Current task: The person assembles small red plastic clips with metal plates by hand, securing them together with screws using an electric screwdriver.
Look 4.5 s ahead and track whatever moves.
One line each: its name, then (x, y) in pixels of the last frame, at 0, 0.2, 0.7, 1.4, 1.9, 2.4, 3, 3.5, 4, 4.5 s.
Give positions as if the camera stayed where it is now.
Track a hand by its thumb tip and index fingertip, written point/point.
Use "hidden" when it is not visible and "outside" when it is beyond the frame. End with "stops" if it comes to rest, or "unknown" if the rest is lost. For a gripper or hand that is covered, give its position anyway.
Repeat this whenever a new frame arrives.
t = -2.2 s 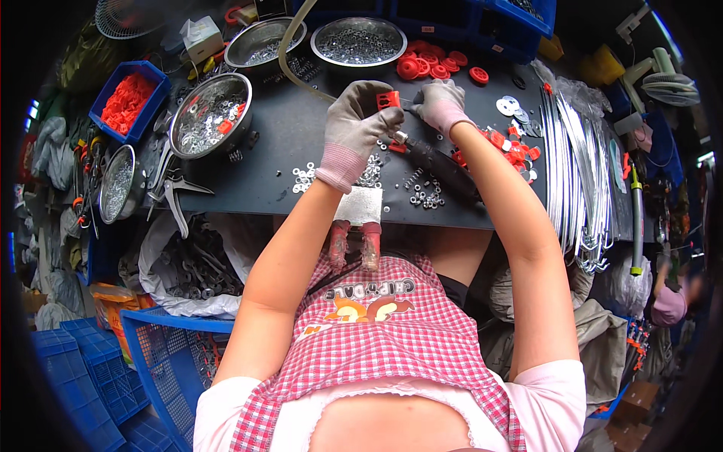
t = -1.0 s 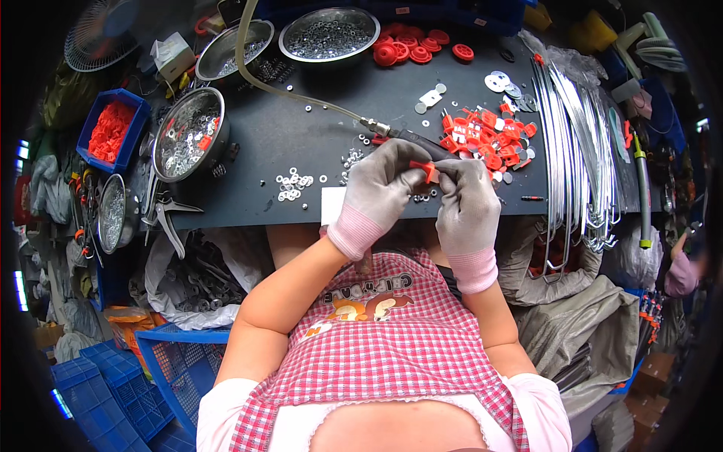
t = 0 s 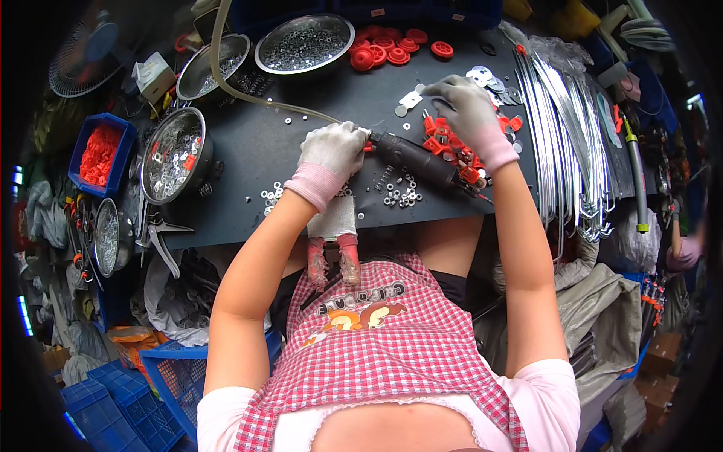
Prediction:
red plastic clip: (368, 147) (368, 147) (348, 141) (386, 166) (384, 191) (498, 147) hidden hidden hidden hidden
red plastic clip: (521, 50) (521, 50) (521, 50) (521, 50) (521, 50) (521, 50) (521, 50) (515, 54) (400, 93) (286, 151)
small flat metal plate: (413, 96) (413, 89) (413, 70) (401, 161) (406, 188) hidden hidden hidden hidden hidden
left hand: (358, 150)/(357, 141) (359, 157)/(357, 146) (344, 154)/(347, 148) (375, 179)/(375, 105) (379, 198)/(384, 128) (426, 178)/(426, 135) (406, 111)/(409, 98) (415, 111)/(411, 98) (377, 76)/(408, 74) (268, 143)/(281, 113)
right hand: (439, 106)/(431, 94) (413, 110)/(406, 104) (415, 80)/(415, 74) (421, 157)/(420, 153) (422, 199)/(427, 192) (488, 149)/(496, 136) (512, 62)/(520, 60) (519, 49)/(520, 48) (430, 79)/(432, 60) (410, 98)/(415, 85)

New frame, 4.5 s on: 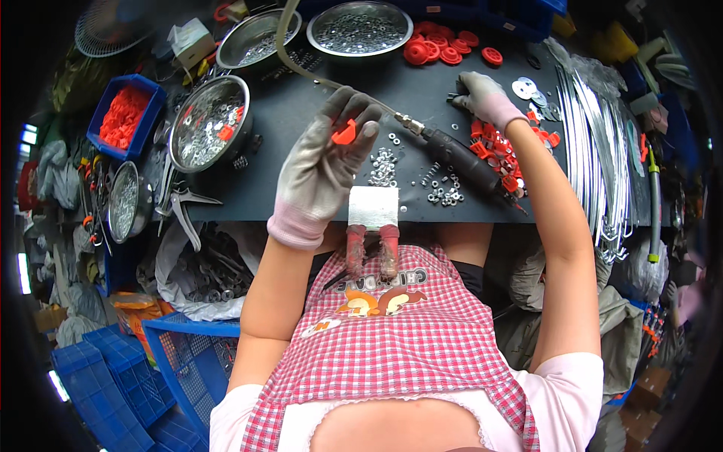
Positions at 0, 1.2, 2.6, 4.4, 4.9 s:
red plastic clip: (345, 133) (363, 131) hidden hidden hidden
small flat metal plate: (454, 98) (383, 143) hidden hidden hidden
left hand: (326, 122)/(342, 94) (335, 126)/(349, 85) (390, 227)/(407, 207) (277, 268)/(271, 262) (407, 261)/(418, 238)
right hand: (457, 98)/(463, 87) (401, 148)/(399, 145) (554, 177)/(556, 168) (623, 269)/(627, 267) (412, 13)/outside

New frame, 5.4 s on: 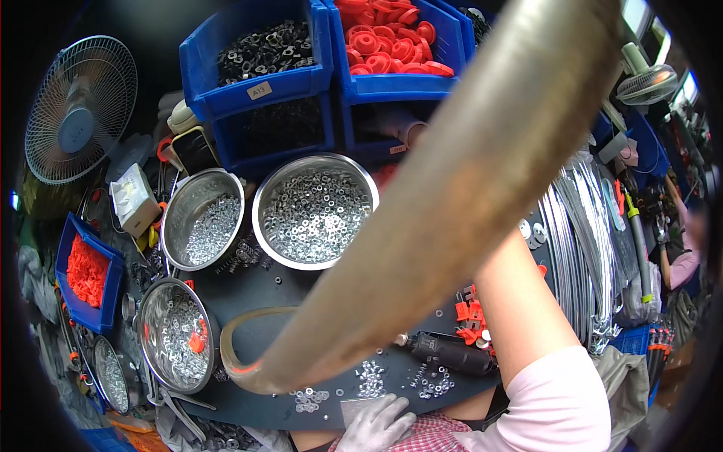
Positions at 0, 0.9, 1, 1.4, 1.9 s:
black ring: hidden hidden hidden (389, 123) (524, 148)
right hand: (456, 284)/(464, 247) (363, 100)/(367, 88) (373, 89)/(373, 84) (412, 86)/(399, 89) (511, 146)/(516, 139)

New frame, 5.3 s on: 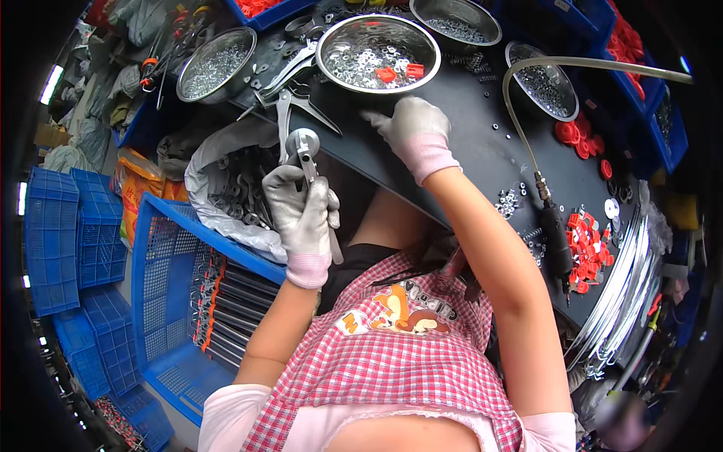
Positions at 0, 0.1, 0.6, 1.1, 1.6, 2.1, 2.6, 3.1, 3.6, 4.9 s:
silver metal trigger handle: (307, 164) (322, 148) (364, 122) (366, 142) (364, 146) (368, 141) (364, 147) (369, 127) (335, 116) (360, 122)
handful of black metal parts: hidden hidden hidden hidden hidden hidden outside (494, 119) (426, 106) hidden
left hand: (320, 182)/(294, 169) (344, 170)/(326, 163) (398, 151)/(408, 127) (414, 186)/(405, 150) (407, 180)/(398, 152) (408, 173)/(401, 148) (400, 181)/(394, 159) (409, 159)/(400, 141) (355, 148)/(353, 135) (395, 146)/(391, 135)
right hand: (381, 121)/(405, 121) (384, 122)/(406, 119) (420, 155)/(430, 136) outside outside outside outside (504, 86)/(498, 109) (427, 109)/(430, 104) (413, 155)/(420, 140)

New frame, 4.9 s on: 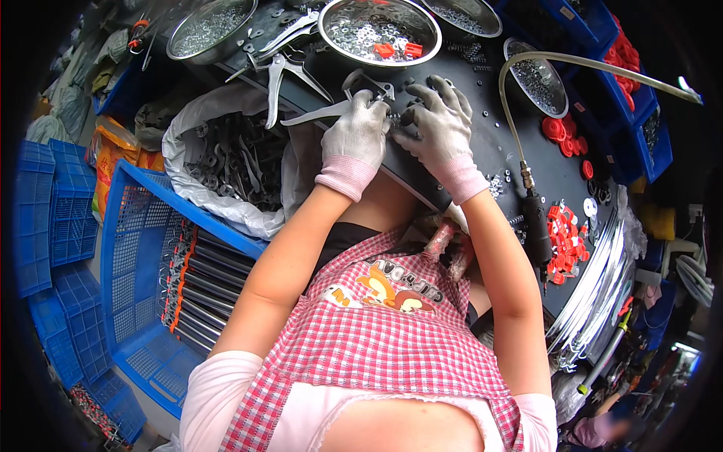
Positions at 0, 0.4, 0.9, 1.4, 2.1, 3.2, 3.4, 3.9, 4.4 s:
silver metal trigger handle: (352, 96) (352, 96) (351, 95) (346, 97) (344, 93) (356, 92) (356, 88) (350, 97) (340, 86)
small coil spring: hidden hidden hidden (388, 113) (382, 114) (391, 116) (393, 116) (373, 124) (370, 118)
left hand: (385, 123)/(381, 112) (381, 125)/(377, 112) (379, 120)/(376, 112) (380, 121)/(375, 109) (374, 121)/(372, 108) (389, 114)/(382, 110) (385, 111)/(376, 109) (363, 121)/(363, 119) (363, 116)/(360, 110)
right hand: (401, 135)/(410, 121) (398, 122)/(403, 110) (394, 115)/(401, 107) (403, 150)/(405, 135) (400, 119)/(404, 109) (409, 143)/(408, 135) (405, 136)/(407, 128) (387, 144)/(383, 133) (387, 125)/(385, 117)

